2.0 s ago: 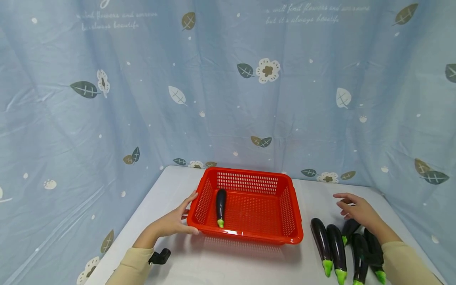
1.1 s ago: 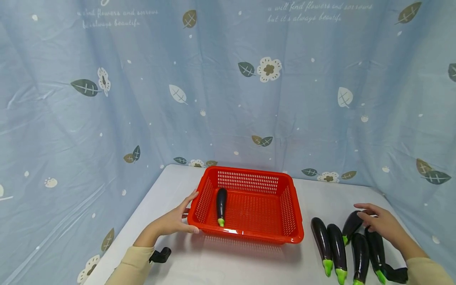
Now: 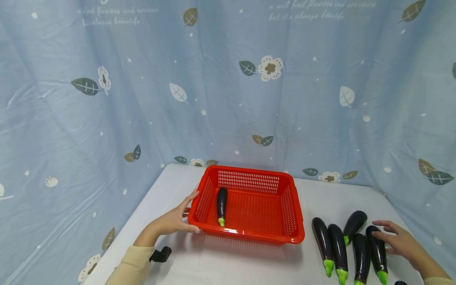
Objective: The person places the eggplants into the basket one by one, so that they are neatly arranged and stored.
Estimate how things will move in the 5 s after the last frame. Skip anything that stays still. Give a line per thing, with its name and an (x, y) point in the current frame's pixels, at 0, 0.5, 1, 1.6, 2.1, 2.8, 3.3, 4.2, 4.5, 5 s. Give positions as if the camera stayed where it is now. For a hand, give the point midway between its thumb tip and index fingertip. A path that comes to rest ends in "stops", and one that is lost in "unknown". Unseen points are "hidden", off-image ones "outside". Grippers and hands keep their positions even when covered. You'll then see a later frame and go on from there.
long purple eggplant: (378, 253) (378, 253) (378, 253) (381, 251) (382, 245) (376, 238) (367, 233) (350, 225) (345, 223) (337, 222)
right hand: (375, 231) (375, 235) (375, 235) (378, 232) (379, 225) (374, 217) (366, 211) (348, 206) (342, 204) (334, 203)

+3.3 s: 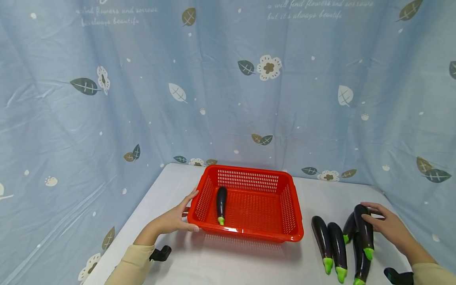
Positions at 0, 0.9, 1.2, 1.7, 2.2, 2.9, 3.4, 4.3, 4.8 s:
long purple eggplant: (366, 230) (349, 223) (343, 221) (335, 220) (329, 216) (320, 210) (314, 206) (304, 199) (297, 197)
right hand: (364, 209) (347, 204) (341, 203) (332, 201) (325, 197) (316, 192) (309, 188) (300, 181) (293, 178)

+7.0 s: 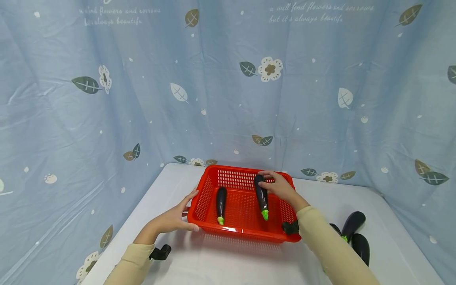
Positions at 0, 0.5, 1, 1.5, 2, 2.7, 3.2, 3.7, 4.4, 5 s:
long purple eggplant: (261, 196) (256, 197) (252, 198) (247, 200) (241, 203) (234, 206) stops
right hand: (258, 180) (252, 181) (248, 183) (242, 186) (237, 190) (230, 195) (231, 195) (234, 194) (238, 192) (245, 189)

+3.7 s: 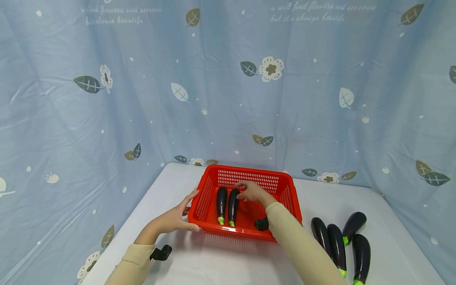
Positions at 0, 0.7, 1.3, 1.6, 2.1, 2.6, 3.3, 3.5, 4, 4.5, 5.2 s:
right hand: (234, 194) (238, 191) (245, 189) (249, 188) (255, 184) (263, 183) (273, 182) (277, 182) (287, 182) (295, 184) (304, 192)

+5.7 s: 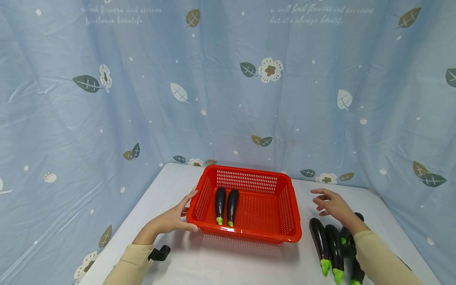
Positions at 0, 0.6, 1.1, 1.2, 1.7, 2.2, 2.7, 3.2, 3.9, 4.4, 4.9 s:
right hand: (313, 197) (327, 202) (339, 206) (341, 206) (349, 209) (359, 213) (357, 217) (354, 217) (352, 215) (352, 212) (353, 208)

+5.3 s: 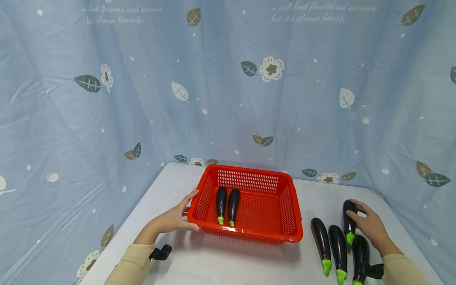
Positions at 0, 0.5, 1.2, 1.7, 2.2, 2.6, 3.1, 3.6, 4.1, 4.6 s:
short purple eggplant: (349, 220) (346, 219) (339, 217) (333, 214) (328, 214) (323, 211) (317, 208) (311, 204) (305, 199) (297, 196)
right hand: (352, 206) (348, 205) (340, 202) (333, 200) (326, 199) (322, 197) (313, 194) (309, 190) (304, 185) (296, 182)

